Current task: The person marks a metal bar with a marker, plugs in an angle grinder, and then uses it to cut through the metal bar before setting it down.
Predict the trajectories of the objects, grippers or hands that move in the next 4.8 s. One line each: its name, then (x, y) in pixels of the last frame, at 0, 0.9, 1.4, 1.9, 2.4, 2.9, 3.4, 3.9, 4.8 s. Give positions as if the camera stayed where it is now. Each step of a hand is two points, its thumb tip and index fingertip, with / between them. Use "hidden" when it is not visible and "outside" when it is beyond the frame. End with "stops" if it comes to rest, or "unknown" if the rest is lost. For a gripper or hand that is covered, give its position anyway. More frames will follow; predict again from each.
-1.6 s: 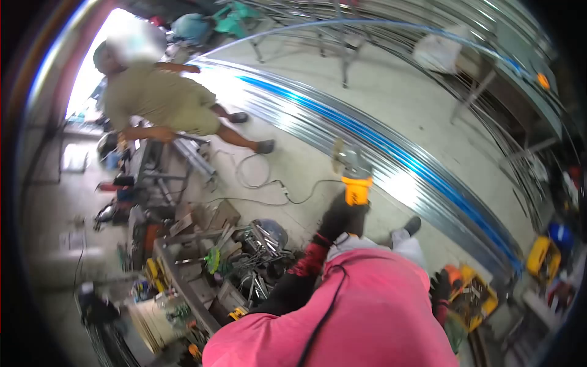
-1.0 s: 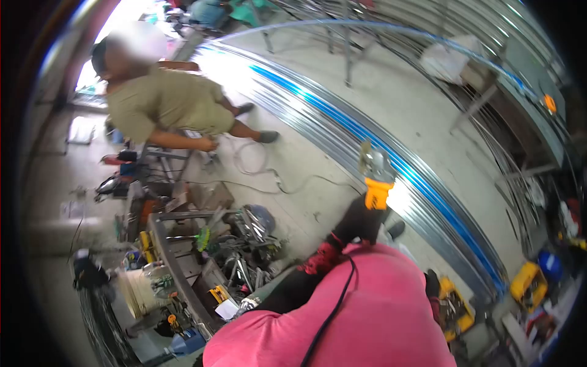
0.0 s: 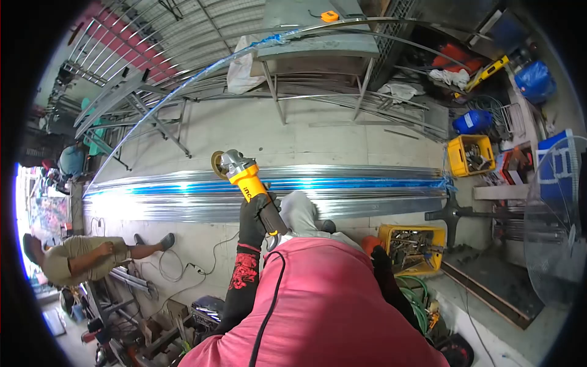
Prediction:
yellow angle grinder: (246, 179) (240, 86) (250, 61) (253, 52) (247, 58) (240, 61) (325, 16) (336, 18) (320, 12)
left hand: (261, 197)/(265, 187) (255, 89)/(252, 89) (264, 62)/(259, 64) (269, 51)/(259, 53) (261, 59)/(256, 62) (256, 61)/(253, 63) (336, 22)/(328, 27) (358, 44)/(339, 45) (347, 42)/(338, 39)
right hand: (370, 243)/(369, 238) (406, 91)/(400, 94) (386, 56)/(385, 56) (364, 52)/(366, 52) (363, 62)/(365, 56) (378, 56)/(379, 65) (344, 31)/(336, 35) (344, 16)/(332, 22) (324, 12)/(320, 17)

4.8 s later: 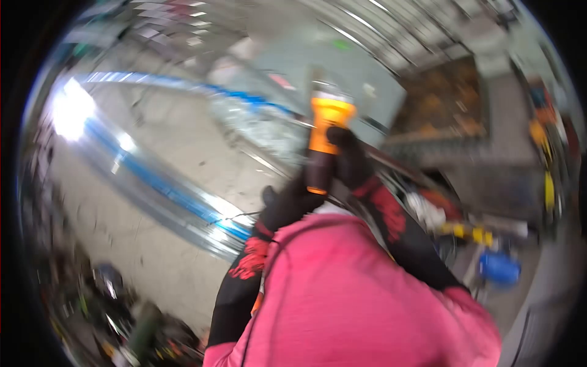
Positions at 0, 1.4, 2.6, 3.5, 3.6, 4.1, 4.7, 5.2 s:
yellow angle grinder: (329, 117) (305, 186) (324, 198) (316, 204) (319, 203) (324, 198) stops
long metal bar with blue wrap: (254, 101) (254, 101) (249, 107) (264, 114) (263, 115) (255, 119) stops
left hand: (321, 197)/(318, 173) (319, 206)/(305, 197) (337, 221)/(319, 204) (331, 226)/(313, 206) (332, 224)/(315, 206) (332, 220)/(315, 199) (329, 217)/(313, 195) (327, 216)/(312, 195)
right hand: (332, 130)/(322, 127) (393, 166)/(395, 147) (362, 156)/(356, 169) (361, 148)/(362, 167) (360, 154)/(359, 170) (360, 165)/(360, 167) (357, 164)/(356, 160) (356, 168)/(360, 166)

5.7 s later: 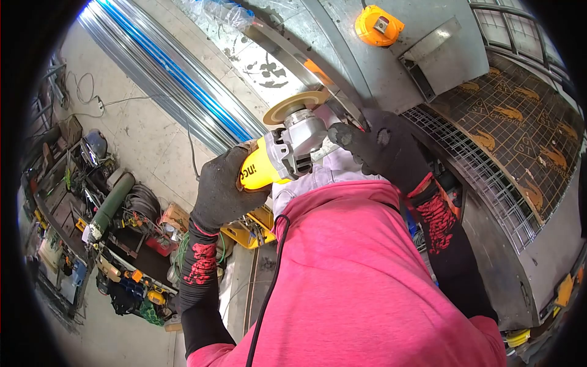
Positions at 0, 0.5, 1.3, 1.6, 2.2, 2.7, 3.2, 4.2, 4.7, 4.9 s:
right hand: (356, 149)/(351, 124) (354, 155)/(349, 129) (354, 143)/(345, 129) (351, 153)/(342, 133) (353, 151)/(340, 133) (353, 158)/(340, 131) (342, 138)/(355, 140) (342, 138)/(351, 126) (342, 138)/(351, 134) (341, 138)/(350, 132)

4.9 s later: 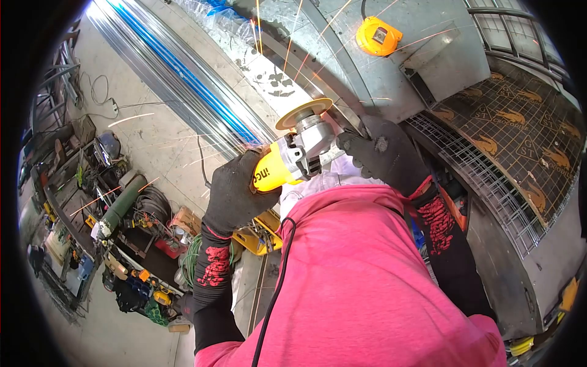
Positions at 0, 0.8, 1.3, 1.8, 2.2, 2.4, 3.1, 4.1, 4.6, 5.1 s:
yellow angle grinder: (285, 160) (285, 159) (284, 156) (284, 154) (284, 155) (284, 155) (268, 161) (261, 153) (265, 149) (266, 147)
long metal bar with blue wrap: (232, 19) (233, 20) (232, 18) (233, 19) (233, 18) (233, 18) (228, 16) (217, 20) stops
left hand: (276, 185)/(267, 160) (276, 185)/(268, 152) (278, 183)/(270, 148) (274, 181)/(268, 151) (277, 183)/(269, 146) (277, 183)/(268, 147) (269, 191)/(259, 157) (240, 172)/(243, 138) (243, 161)/(249, 130) (246, 161)/(250, 128)
right hand: (342, 143)/(352, 137) (342, 142)/(353, 138) (342, 141)/(353, 139) (342, 142)/(353, 144) (342, 143)/(353, 145) (342, 142)/(353, 143) (345, 143)/(358, 133) (391, 193)/(405, 178) (398, 194)/(406, 186) (395, 193)/(405, 183)

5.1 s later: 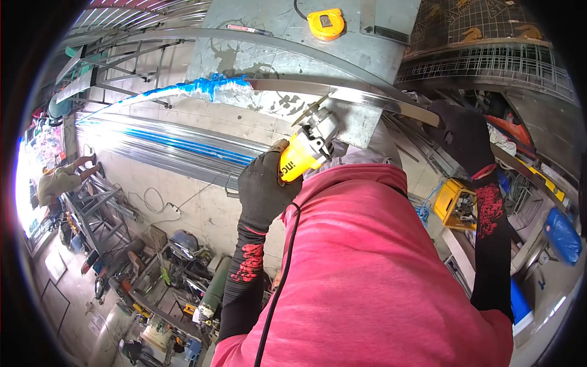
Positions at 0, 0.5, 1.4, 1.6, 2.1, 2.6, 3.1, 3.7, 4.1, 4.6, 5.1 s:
yellow angle grinder: (305, 151) (305, 150) (306, 150) (307, 149) (311, 147) (311, 144) (313, 143) (313, 142) stops
long metal bar with blue wrap: (211, 86) (210, 85) (211, 86) (211, 85) (212, 82) (217, 79) stops
right hand: (432, 125)/(433, 111) (432, 125)/(431, 108) (431, 125)/(434, 113) (430, 126)/(434, 113) (433, 126)/(432, 109) (444, 121)/(436, 109) (437, 121)/(437, 112) (430, 124)/(438, 114) (430, 127)/(439, 115) (432, 125)/(440, 115) (440, 124)/(440, 117)

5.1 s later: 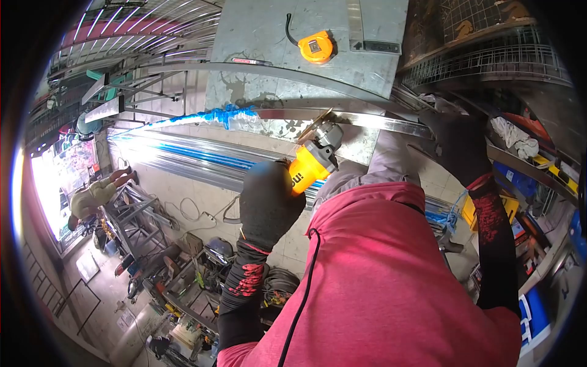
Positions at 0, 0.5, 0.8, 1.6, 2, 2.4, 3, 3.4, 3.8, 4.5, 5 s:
yellow angle grinder: (312, 162) (315, 159) (317, 154) (256, 203) (259, 208) (265, 207) (272, 210) (288, 215) (305, 229) (325, 202) (346, 190)
long metal bar with blue wrap: (223, 116) (224, 114) (225, 115) (222, 120) (221, 123) (221, 130) (227, 128) (224, 129) (204, 118) (227, 120) (232, 122)
left hand: (298, 188)/(289, 166) (298, 186)/(290, 164) (299, 184)/(290, 160) (277, 220)/(266, 214) (280, 225)/(267, 216) (287, 226)/(275, 216) (294, 227)/(281, 216) (314, 231)/(300, 223) (334, 239)/(315, 232) (359, 216)/(339, 208) (376, 205)/(356, 203)
right hand: (432, 135)/(431, 128) (431, 135)/(431, 128) (430, 135)/(429, 126) (421, 135)/(416, 126) (420, 148)/(422, 150) (419, 154)/(413, 127) (427, 154)/(420, 146) (410, 138)/(422, 161) (412, 122)/(409, 126) (391, 123)/(387, 135) (390, 123)/(385, 138)

